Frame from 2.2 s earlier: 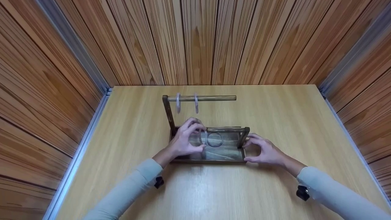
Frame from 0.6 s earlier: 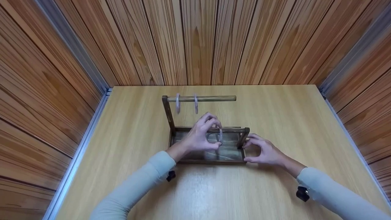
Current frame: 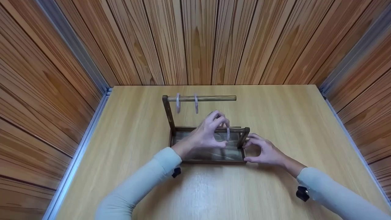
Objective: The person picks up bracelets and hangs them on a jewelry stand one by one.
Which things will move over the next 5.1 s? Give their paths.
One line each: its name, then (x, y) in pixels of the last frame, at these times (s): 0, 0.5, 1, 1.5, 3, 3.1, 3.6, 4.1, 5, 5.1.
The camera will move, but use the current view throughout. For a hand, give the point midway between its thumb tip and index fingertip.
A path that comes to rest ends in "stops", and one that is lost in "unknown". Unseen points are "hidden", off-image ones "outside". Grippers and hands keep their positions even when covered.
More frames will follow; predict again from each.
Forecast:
pale lilac bangle: (228, 133) (233, 133) stops
left hand: (231, 134) (235, 133) (236, 133) (238, 133) (225, 133) (224, 134) (217, 135) (214, 142) (222, 147) (223, 147)

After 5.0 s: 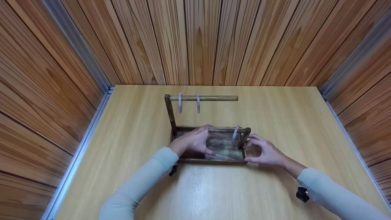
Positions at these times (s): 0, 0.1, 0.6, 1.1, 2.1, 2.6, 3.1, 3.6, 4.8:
translucent gray bangle: (216, 141) (216, 141) (216, 141) (216, 143) (216, 147) (215, 150) (214, 150) (214, 149) (204, 145)
left hand: (223, 147) (223, 147) (225, 147) (226, 147) (223, 153) (220, 155) (219, 156) (219, 155) (209, 150)

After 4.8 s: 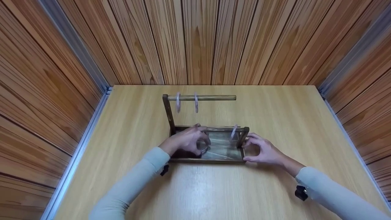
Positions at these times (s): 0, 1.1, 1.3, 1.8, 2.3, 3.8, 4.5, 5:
translucent gray bangle: (203, 144) (197, 141) (197, 140) (198, 138) (199, 137) (213, 136) (218, 135) (218, 136)
left hand: (208, 150) (202, 141) (201, 140) (202, 138) (204, 137) (218, 136) (223, 136) (223, 137)

